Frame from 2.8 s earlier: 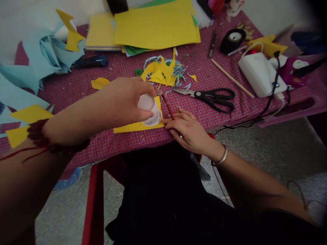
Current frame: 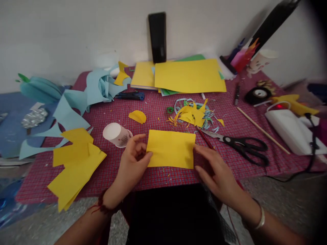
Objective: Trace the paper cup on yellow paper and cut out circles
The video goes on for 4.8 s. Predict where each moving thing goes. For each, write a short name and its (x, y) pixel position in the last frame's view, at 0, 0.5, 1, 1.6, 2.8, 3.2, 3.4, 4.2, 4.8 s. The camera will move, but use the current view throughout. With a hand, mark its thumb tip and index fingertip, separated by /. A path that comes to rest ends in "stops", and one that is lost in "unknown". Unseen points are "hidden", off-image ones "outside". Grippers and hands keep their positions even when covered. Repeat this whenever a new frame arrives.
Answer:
white paper cup: (117, 135) (117, 135) (117, 135) (117, 135) (117, 135) (117, 135) (117, 135) (156, 149) (154, 152)
folded yellow paper rectangle: (171, 149) (178, 160) (167, 157) (160, 157) (168, 157) stops
left hand: (153, 152)/(146, 138) (159, 169)/(160, 154) (147, 163)/(148, 151) (148, 165)/(144, 153) (153, 162)/(149, 160) unknown
right hand: (198, 166)/(196, 149) (190, 159)/(183, 149) (193, 157)/(200, 145) (195, 165)/(199, 152) (189, 156)/(185, 149) (168, 190)/(159, 161) (168, 191)/(159, 161) (167, 188)/(157, 160) (180, 175)/(174, 162)

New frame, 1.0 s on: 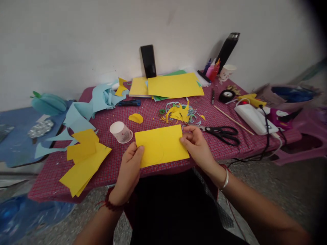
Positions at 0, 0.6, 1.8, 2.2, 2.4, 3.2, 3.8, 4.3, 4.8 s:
white paper cup: (121, 132) (121, 132) (121, 132) (121, 132) (121, 132) (152, 139) (151, 140) (156, 140) (153, 142)
left hand: (145, 146)/(146, 140) (146, 147)/(143, 142) (151, 150)/(148, 147) unknown
right hand: (180, 139)/(184, 131) (181, 144)/(182, 132) (179, 142)/(175, 138) (165, 173)/(156, 150) (165, 174)/(156, 150) (164, 171)/(154, 149) (173, 159)/(168, 150) stops

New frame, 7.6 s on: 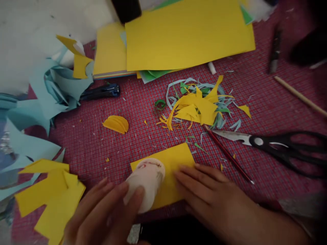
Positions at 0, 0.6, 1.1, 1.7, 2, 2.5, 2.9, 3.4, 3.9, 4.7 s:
white paper cup: (145, 183) (147, 201) (154, 192) (145, 189) stops
left hand: (138, 227)/(140, 196) (130, 204)/(164, 189) (146, 191)/(160, 191) (172, 233)/(184, 182) unknown
right hand: (185, 202)/(174, 188) (184, 200)/(173, 187) (185, 200)/(173, 185) (185, 201)/(174, 187) (185, 199)/(174, 186) (182, 190)/(171, 176) (178, 178)/(170, 175) (178, 179)/(166, 171) (178, 180)/(167, 173) (178, 179)/(175, 180)

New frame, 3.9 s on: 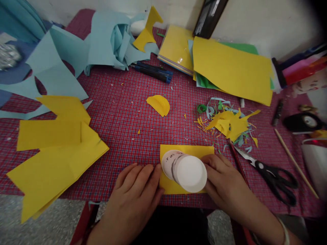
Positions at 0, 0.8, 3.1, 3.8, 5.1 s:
right hand: (200, 173)/(190, 165) (200, 173)/(196, 173) (199, 172)/(194, 172) (216, 177)/(202, 166) (204, 175)/(192, 165)

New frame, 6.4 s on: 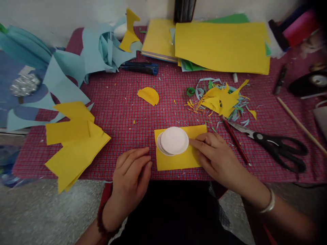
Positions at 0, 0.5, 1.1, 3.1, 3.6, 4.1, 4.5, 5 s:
red pencil: (237, 141) (237, 141) (237, 141) (161, 112) (176, 103) (218, 136) (212, 183) (181, 182)
left hand: (146, 164)/(151, 161) (152, 166)/(154, 168) (158, 166)/(162, 150) unknown
right hand: (198, 151)/(186, 142) (198, 151)/(186, 143) (198, 150)/(185, 142) (153, 117)/(157, 122) (166, 108)/(167, 115) (200, 134)/(197, 138) (201, 176)/(197, 181) (175, 182)/(169, 184)

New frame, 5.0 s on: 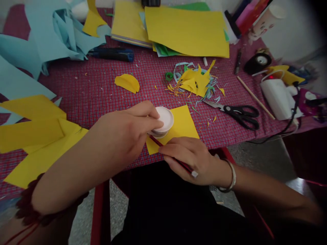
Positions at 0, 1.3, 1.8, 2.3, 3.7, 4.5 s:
white paper cup: (161, 121) (162, 121) (160, 122) (162, 121) (190, 125) (190, 124)
red pencil: (173, 155) (226, 114) (210, 130) (209, 132) (211, 133) (213, 133)
left hand: (146, 127)/(161, 129) (149, 131)/(170, 125) (153, 134)/(167, 122) (158, 129)/(170, 113) (199, 130)/(210, 117) (203, 122)/(203, 116)
right hand: (168, 156)/(162, 159) (217, 119)/(209, 116) (210, 139)/(199, 133) (209, 141)/(199, 134) stops

